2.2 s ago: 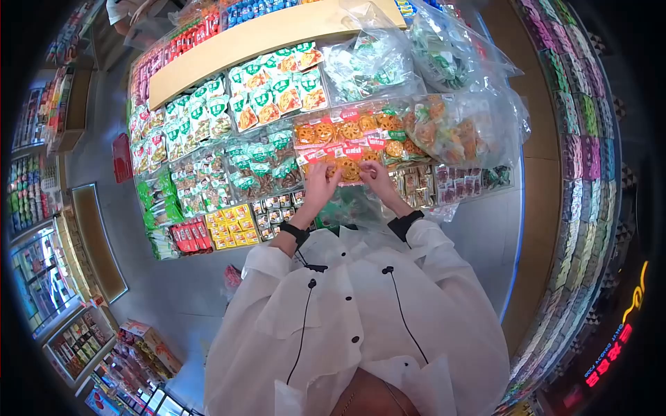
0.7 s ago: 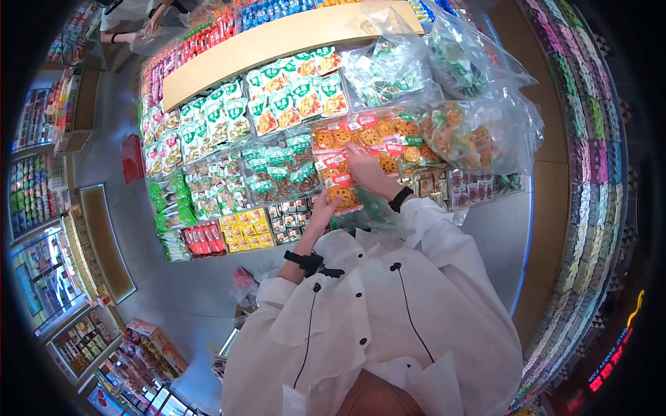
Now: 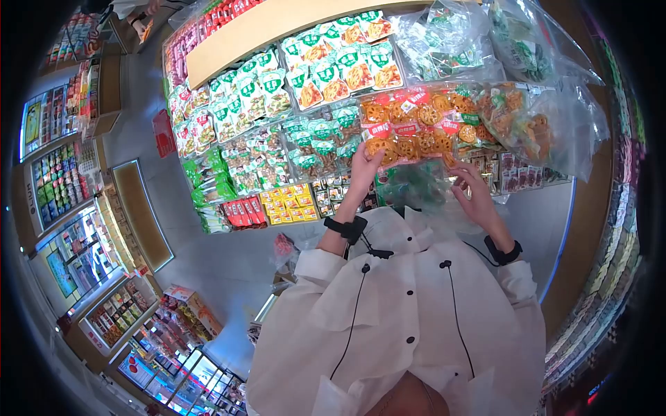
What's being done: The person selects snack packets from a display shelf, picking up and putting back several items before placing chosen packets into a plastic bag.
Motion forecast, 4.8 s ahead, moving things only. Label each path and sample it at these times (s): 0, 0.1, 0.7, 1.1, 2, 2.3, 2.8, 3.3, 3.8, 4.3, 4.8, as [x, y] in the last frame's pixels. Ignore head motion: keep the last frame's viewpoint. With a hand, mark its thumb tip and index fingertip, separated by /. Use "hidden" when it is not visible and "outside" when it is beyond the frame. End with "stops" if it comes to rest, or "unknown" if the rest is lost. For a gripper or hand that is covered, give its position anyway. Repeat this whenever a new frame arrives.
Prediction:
red lotus root snack packet: [380, 147] [380, 142] [386, 163] [379, 154] [378, 136] [381, 139] [388, 171] [395, 183] [389, 181] [398, 182] [403, 177]
left hand: [383, 150]/[378, 142] [383, 145]/[377, 135] [381, 148]/[393, 150] [375, 142]/[382, 144] [376, 123]/[383, 125] [382, 129]/[388, 132] [389, 159]/[396, 168] [400, 171]/[405, 179] [391, 169]/[396, 174] [398, 168]/[401, 172] [404, 162]/[405, 163]
right hand: [455, 190]/[452, 174] [457, 187]/[455, 172] [409, 187]/[401, 177] [428, 124]/[429, 101] [399, 115]/[410, 95] [409, 120]/[415, 101] [441, 119]/[446, 104] [434, 118]/[435, 107] [431, 166]/[435, 158] [439, 153]/[447, 136] [437, 160]/[441, 138]

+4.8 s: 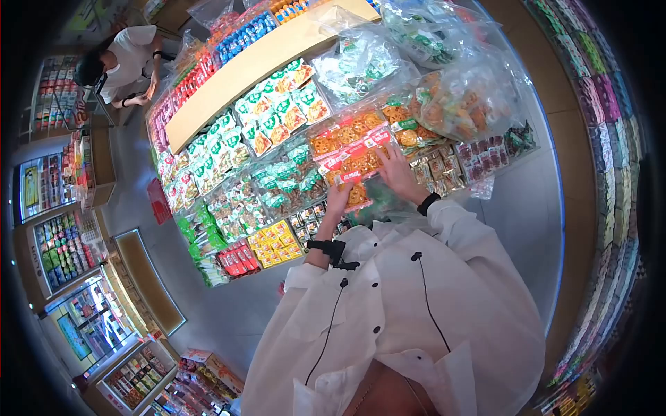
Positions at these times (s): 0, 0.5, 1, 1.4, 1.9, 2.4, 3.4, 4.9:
red lotus root snack packet: [355, 192] [342, 196] [334, 204] [384, 196] [461, 214] [407, 224] [392, 262] [461, 234]
clear plastic bag: [383, 205] [383, 205] [383, 205] [397, 207] [414, 209] [389, 204] [359, 240] [400, 241]
left hand: [351, 179]/[354, 180] [336, 186]/[338, 183] [331, 194]/[337, 190] [375, 198]/[380, 186] [408, 221]/[405, 206] [376, 198]/[373, 197] [382, 257]/[388, 262] [376, 267]/[379, 273]
right hand: [381, 169]/[377, 149] [370, 190]/[359, 172] [377, 184]/[374, 167] [376, 206]/[381, 191] [454, 220]/[460, 207] [411, 230]/[413, 210] [398, 269]/[396, 258] [461, 241]/[458, 229]

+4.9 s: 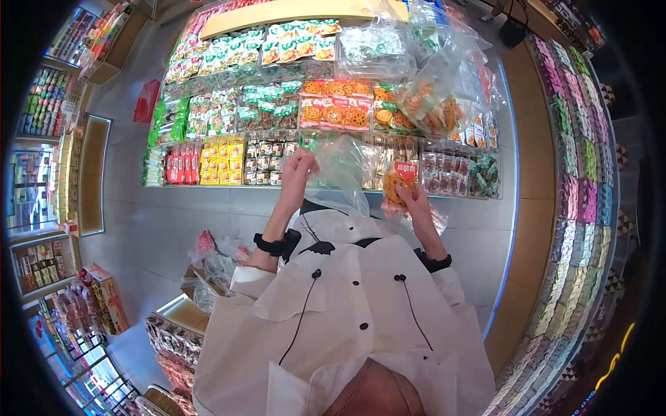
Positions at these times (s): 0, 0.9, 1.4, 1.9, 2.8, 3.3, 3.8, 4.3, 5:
red lotus root snack packet: [401, 184] [289, 129] [296, 127] [311, 126] [301, 130] [304, 123] stops
clear plastic bag: [339, 175] [316, 147] [328, 132] [337, 136] [329, 139] stops
left hand: [309, 154]/[309, 164] [288, 117]/[301, 127] [295, 115]/[306, 125] [311, 115]/[315, 125] [301, 120]/[304, 131] [304, 112]/[307, 123] stops
right hand: [399, 186]/[399, 182] [307, 136]/[315, 126] [326, 94]/[326, 81] [317, 103]/[310, 90] [314, 122]/[306, 108] [336, 97]/[329, 83] [332, 90]/[334, 78] [329, 91]/[333, 80] [326, 90]/[330, 81]

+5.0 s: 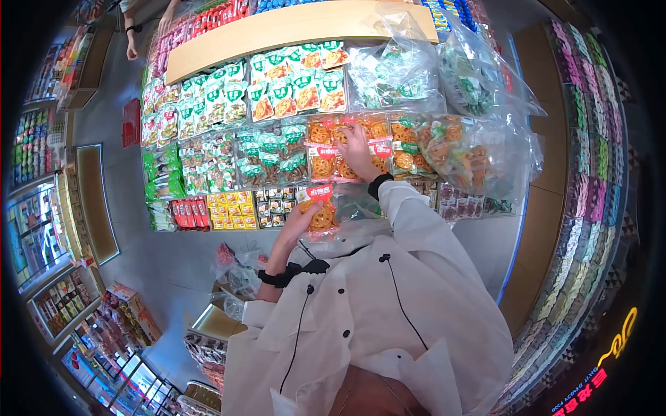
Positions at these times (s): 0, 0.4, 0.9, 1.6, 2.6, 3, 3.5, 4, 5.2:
red lotus root snack packet: [319, 209] [321, 209] [322, 211] [324, 211] [325, 199] [316, 196] [313, 198] [314, 198] [334, 192]
clear plastic bag: [349, 220] [354, 221] [355, 222] [358, 219] [350, 229] [350, 222] [347, 222] [347, 222] [362, 214]
left hand: [320, 202]/[324, 205] [321, 203]/[326, 206] [322, 203]/[326, 206] [324, 204]/[328, 207] [324, 191]/[331, 191] [313, 188]/[322, 189] [311, 190]/[318, 189] [313, 191]/[322, 192] [335, 182]/[340, 180]
right hand: [337, 143]/[342, 129] [372, 136]/[384, 124] [367, 139]/[376, 126] [362, 140]/[374, 128] [348, 208]/[346, 181] [367, 153]/[372, 140] [359, 135]/[371, 123] [357, 133]/[371, 124] [384, 142]/[384, 136]

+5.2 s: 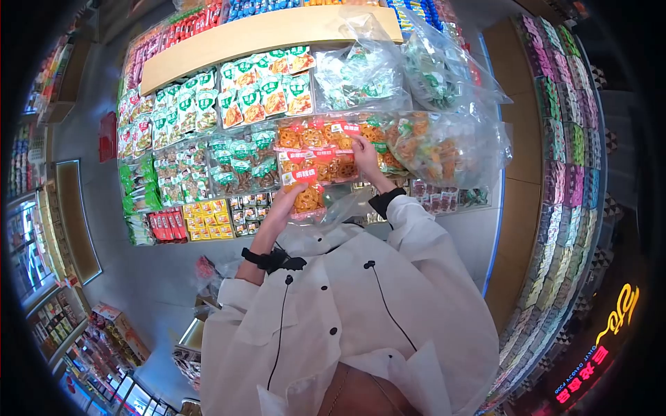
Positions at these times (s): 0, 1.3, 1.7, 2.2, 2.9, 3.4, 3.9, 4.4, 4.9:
red lotus root snack packet: [304, 193] [301, 203] [299, 203] [299, 207] [296, 212] [298, 207] [296, 206] [304, 213] [305, 222]
clear plastic bag: [333, 213] [333, 218] [333, 217] [335, 221] [331, 225] [333, 219] [331, 222] [335, 229] [336, 231]
red lotus root snack packet: [344, 135] [342, 130] [373, 132] [376, 139] [341, 131] stops
left hand: [304, 183]/[310, 181] [301, 193]/[307, 195] [299, 193]/[306, 193] [300, 198]/[307, 197] [294, 204]/[301, 203] [296, 197]/[302, 196] [293, 196]/[302, 195] [299, 202]/[307, 200] [303, 211]/[313, 212]
right hand: [352, 143]/[352, 136] [335, 141]/[352, 120] [372, 141]/[371, 136] [390, 154]/[381, 144] [353, 145]/[343, 126] [343, 146]/[344, 125] [353, 147]/[355, 134] [342, 179]/[352, 156] [343, 180]/[345, 151]

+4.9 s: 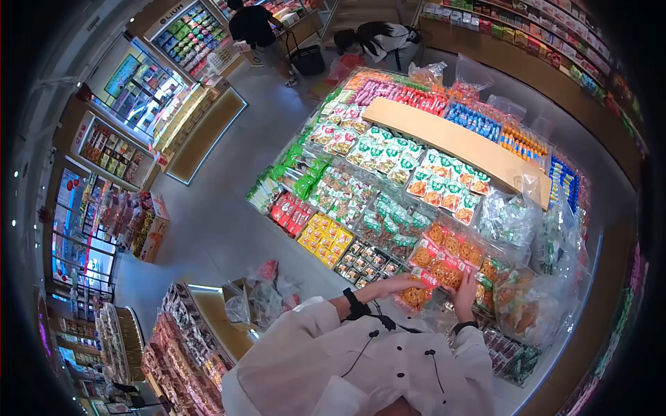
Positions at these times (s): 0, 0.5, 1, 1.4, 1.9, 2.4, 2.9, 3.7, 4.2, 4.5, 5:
red lotus root snack packet: [416, 291] [418, 292] [416, 292] [416, 290] [426, 281] [427, 281] [433, 291] [457, 287] [454, 289] [459, 283] [456, 280]
left hand: [423, 283]/[425, 289] [423, 288]/[423, 292] [421, 287]/[422, 290] [420, 285]/[421, 289] [429, 272]/[433, 277] [425, 270]/[429, 275] [430, 285]/[429, 290] [435, 261]/[444, 256] [435, 279]/[449, 270] [439, 276]/[453, 265] [441, 276]/[447, 264]
right hand: [449, 289]/[466, 269] [456, 288]/[466, 270] [452, 288]/[463, 274] [453, 287]/[467, 271] [441, 288]/[440, 280] [438, 289]/[438, 283] [444, 290]/[444, 285] [460, 281]/[465, 272] [457, 286]/[465, 277] [464, 284]/[471, 282] [459, 282]/[464, 280]

